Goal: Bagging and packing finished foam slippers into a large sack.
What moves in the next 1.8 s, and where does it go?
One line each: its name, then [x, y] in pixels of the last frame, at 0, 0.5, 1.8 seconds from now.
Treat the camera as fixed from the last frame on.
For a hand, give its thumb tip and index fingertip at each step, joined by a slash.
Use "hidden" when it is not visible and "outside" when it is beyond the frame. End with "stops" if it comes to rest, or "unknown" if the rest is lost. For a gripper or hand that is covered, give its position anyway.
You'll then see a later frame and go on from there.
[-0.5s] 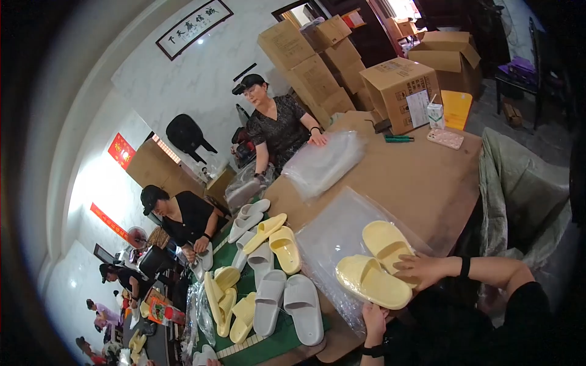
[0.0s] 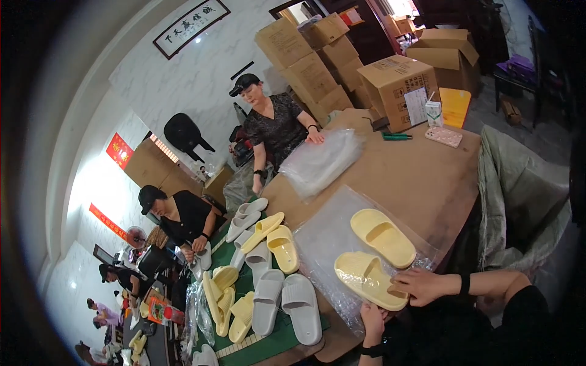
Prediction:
yellow foam slipper: [371, 280] [354, 263] [351, 270]
left hand: [375, 297]/[375, 294] [375, 296]/[377, 296] [385, 307]/[385, 304]
right hand: [408, 298]/[391, 290] [387, 291]/[386, 283] [398, 316]/[371, 301]

